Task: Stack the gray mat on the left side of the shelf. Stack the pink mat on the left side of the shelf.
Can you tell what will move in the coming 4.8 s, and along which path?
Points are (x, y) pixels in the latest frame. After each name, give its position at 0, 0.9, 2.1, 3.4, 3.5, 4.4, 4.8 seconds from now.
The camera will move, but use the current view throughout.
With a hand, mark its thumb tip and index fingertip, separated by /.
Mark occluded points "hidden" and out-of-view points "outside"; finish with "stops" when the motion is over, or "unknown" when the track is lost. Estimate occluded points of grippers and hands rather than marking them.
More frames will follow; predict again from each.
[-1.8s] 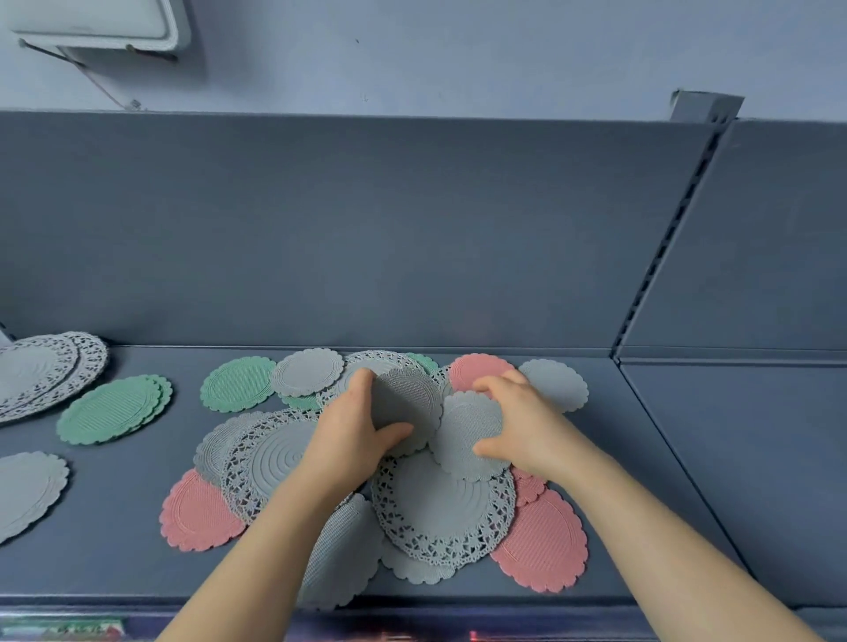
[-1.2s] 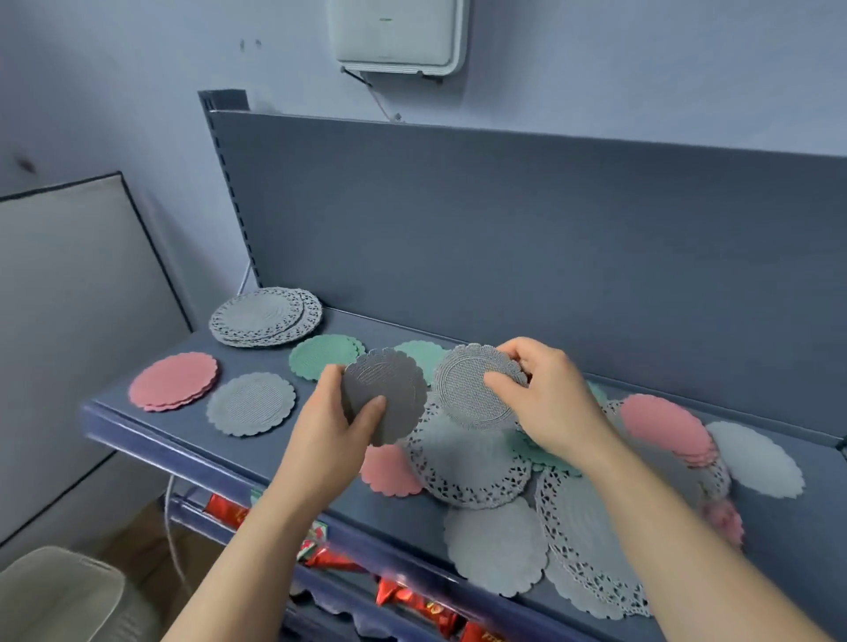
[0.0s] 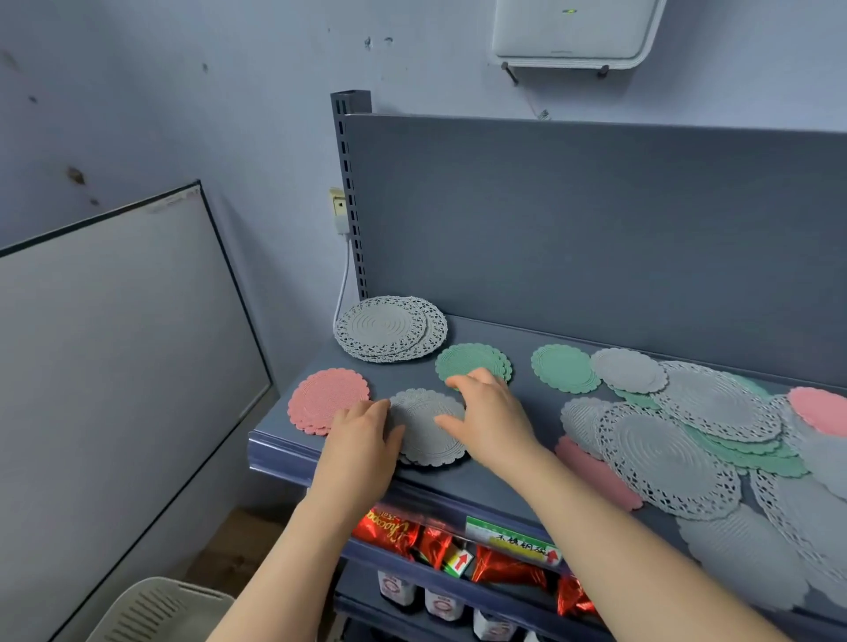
pink scalloped mat: (821, 409) (821, 409) (789, 365) (324, 394) (328, 394) hidden hidden
pink scalloped mat: hidden hidden outside (380, 349) (365, 354) (338, 389) (338, 389)
left hand: (399, 417)/(389, 403) outside/(806, 426) (802, 380)/(788, 373) (303, 395)/(289, 390) (310, 393)/(293, 385) (341, 371)/(334, 364) (591, 392)/(585, 385)
right hand: (437, 412)/(447, 377) outside outside/(836, 365) (404, 347)/(400, 344) (392, 352)/(388, 346) (407, 360)/(413, 349) (656, 389)/(655, 370)

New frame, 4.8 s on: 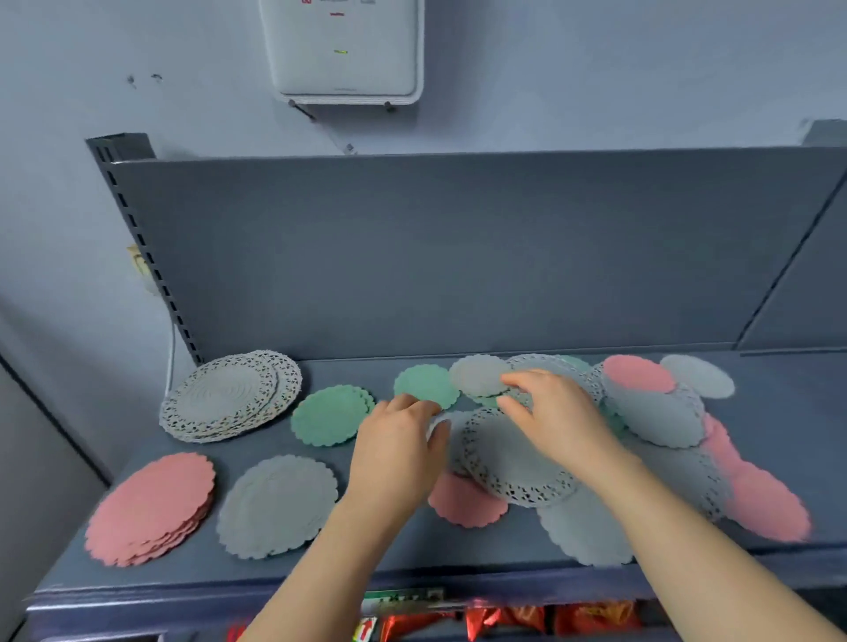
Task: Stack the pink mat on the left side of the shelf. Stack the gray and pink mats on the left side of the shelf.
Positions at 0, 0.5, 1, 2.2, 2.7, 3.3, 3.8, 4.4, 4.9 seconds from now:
gray scalloped mat: (659, 414) (659, 414) (664, 417) (259, 452) (67, 540) (205, 495) (279, 499) stops
pink scalloped mat: (638, 373) (638, 373) (641, 369) (355, 403) (187, 475) (153, 497) stops
gray hollow lace mat: (556, 371) (556, 371) (556, 371) (556, 371) (556, 371) (556, 371) (556, 371) (556, 371) (556, 388)
gray hollow lace mat: (650, 402) (650, 402) (650, 402) (650, 402) (650, 402) (650, 402) (650, 402) (650, 402) (624, 402)
left hand: (443, 414)/(439, 406) (638, 393)/(618, 397) (661, 411)/(634, 393) (244, 434)/(227, 427) (30, 526)/(20, 509) (183, 472)/(164, 464) (257, 490)/(240, 453) (519, 403)/(513, 388) (595, 386)/(536, 355)
right hand: (499, 394)/(498, 374) (689, 382)/(694, 387) (647, 381)/(650, 350) (374, 387)/(381, 398) (209, 455)/(201, 434) (229, 466)/(226, 451) (305, 472)/(305, 451) (555, 384)/(552, 366) (635, 388)/(630, 352)

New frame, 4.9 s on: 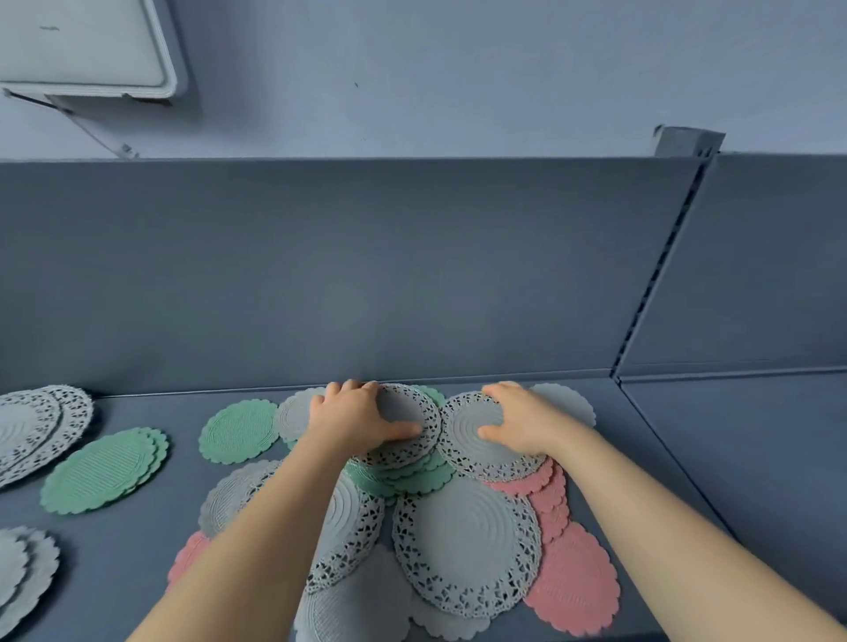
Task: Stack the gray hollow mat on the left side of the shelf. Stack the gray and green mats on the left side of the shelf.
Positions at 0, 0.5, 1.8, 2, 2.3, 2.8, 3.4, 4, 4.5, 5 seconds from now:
gray hollow lace mat: (393, 426) (395, 419) outside outside outside hidden hidden hidden hidden hidden
gray hollow lace mat: (487, 436) (494, 432) (78, 379) (50, 385) (27, 418) (35, 441) outside stops
gray scalloped mat: hidden hidden (384, 430) (384, 430) (384, 430) (384, 430) (384, 430) (384, 430) (379, 432) (360, 421)
green scalloped mat: hidden hidden hidden hidden hidden hidden (415, 448) (415, 448) (412, 448) (401, 424)
left hand: (424, 427)/(381, 386) (426, 418)/(374, 380) outside outside outside outside (22, 435)/(26, 420) (362, 431)/(358, 411) (380, 444)/(367, 390) (383, 433)/(340, 403)
right hand: (475, 426)/(484, 382) (489, 414)/(493, 377) (63, 341)/(47, 323) (36, 350)/(20, 336) (17, 378)/(18, 368) (26, 408)/(61, 380) (81, 411)/(116, 380) (434, 454)/(443, 448) (410, 455)/(426, 418) (397, 426)/(398, 404)

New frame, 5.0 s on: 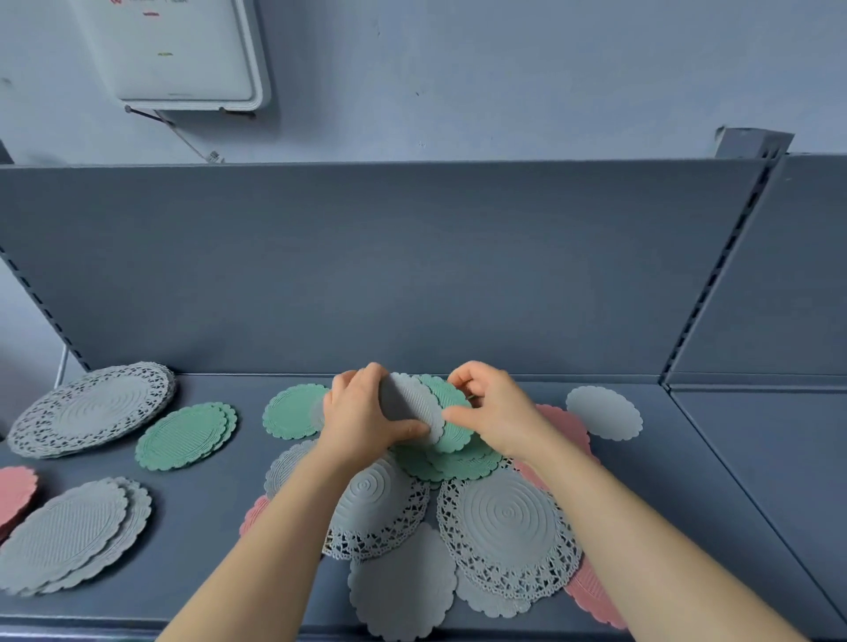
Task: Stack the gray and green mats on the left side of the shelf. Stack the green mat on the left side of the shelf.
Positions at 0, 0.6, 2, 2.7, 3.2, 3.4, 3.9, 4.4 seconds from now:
gray scalloped mat: (408, 409) (183, 446) (78, 521) stops
green scalloped mat: (447, 413) (248, 421) (174, 437) (174, 437) (174, 437) (174, 437) (174, 437) hidden
green scalloped mat: hidden hidden (399, 438) (456, 426) (393, 388) (376, 399) (226, 420) (143, 429)
green scalloped mat: hidden hidden hidden (470, 464) (452, 438) (450, 440) (355, 406) (220, 410)
left hand: (429, 421)/(390, 390) (182, 441)/(148, 434) (198, 451)/(211, 426) (462, 440)/(430, 403) (391, 402)/(368, 393) (380, 409)/(354, 405) (237, 421)/(233, 412) (161, 434)/(153, 402)
right hand: (444, 415)/(445, 394) (246, 420)/(246, 400) (299, 426)/(316, 393) (495, 411)/(497, 386) (445, 430)/(458, 395) (443, 439)/(455, 404) (365, 390)/(366, 379) (243, 396)/(245, 383)

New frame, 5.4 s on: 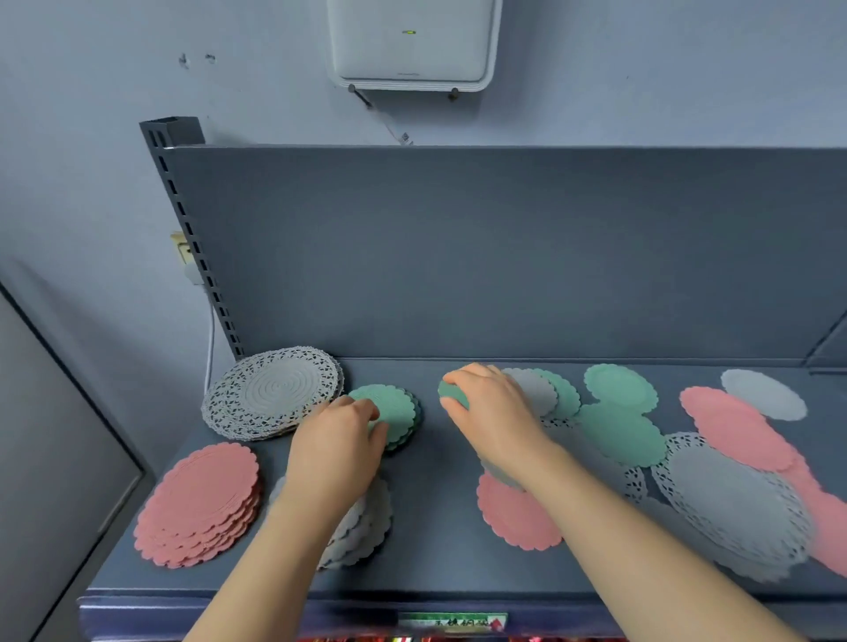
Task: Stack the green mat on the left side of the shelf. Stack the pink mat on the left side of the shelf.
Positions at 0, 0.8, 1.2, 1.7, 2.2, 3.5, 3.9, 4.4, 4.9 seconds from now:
pink scalloped mat: (735, 426) (746, 430) (711, 412) (679, 406) (523, 448) (202, 531) hidden hidden hidden
pink scalloped mat: hidden hidden (747, 416) (738, 397) (613, 400) (212, 482) stops
left hand: (382, 415)/(375, 411) (764, 447)/(709, 410) (714, 411)/(692, 386) (671, 408)/(659, 376) (513, 450)/(509, 433) (142, 506)/(140, 486) (168, 495)/(177, 474) (522, 495)/(514, 486) (631, 433)/(595, 408)
right hand: (446, 390)/(445, 371) (812, 432)/(794, 411) (765, 420)/(760, 406) (752, 390)/(743, 376) (613, 402)/(618, 390) (224, 472)/(231, 432) (259, 452)/(271, 432) (579, 466)/(573, 434) (710, 428)/(695, 405)

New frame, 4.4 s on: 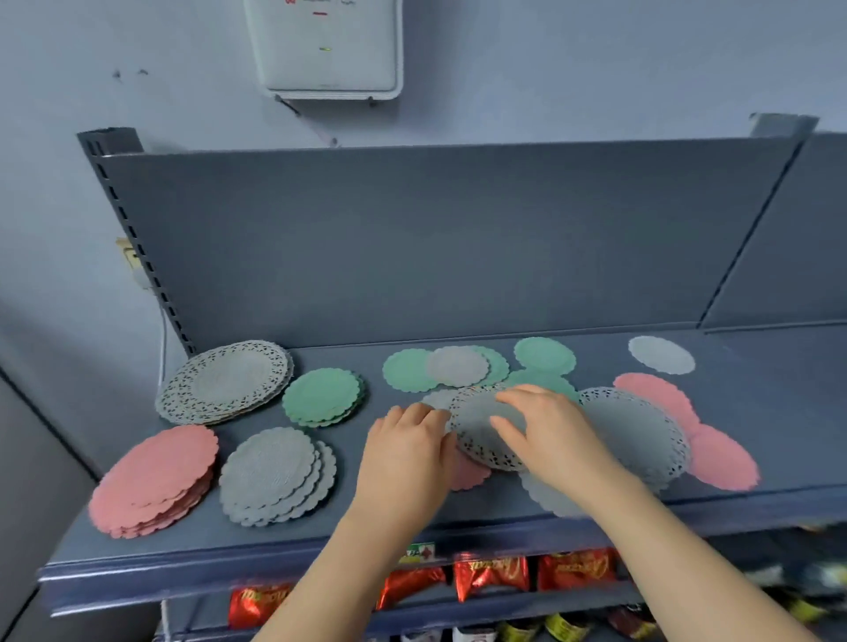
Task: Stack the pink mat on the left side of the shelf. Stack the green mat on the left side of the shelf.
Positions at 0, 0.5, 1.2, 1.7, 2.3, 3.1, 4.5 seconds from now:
green scalloped mat: (540, 385) (540, 385) (552, 386) (503, 369) (322, 395) hidden hidden
green scalloped mat: (544, 355) (544, 355) (548, 347) (552, 327) (392, 347) (328, 393) (328, 393)
gray hollow lace mat: (487, 425) (487, 425) (487, 425) (487, 425) (487, 425) (487, 425) (520, 428)
left hand: (444, 441)/(441, 437) (548, 390)/(521, 373) (564, 395)/(534, 354) (494, 364)/(485, 359) (307, 391)/(294, 371) (298, 389)/(288, 382) (548, 432)/(507, 388)
right hand: (493, 412)/(491, 389) (607, 377)/(598, 361) (552, 365)/(555, 340) (561, 323)/(562, 325) (409, 340)/(407, 343) (355, 374)/(364, 357) (621, 421)/(599, 374)

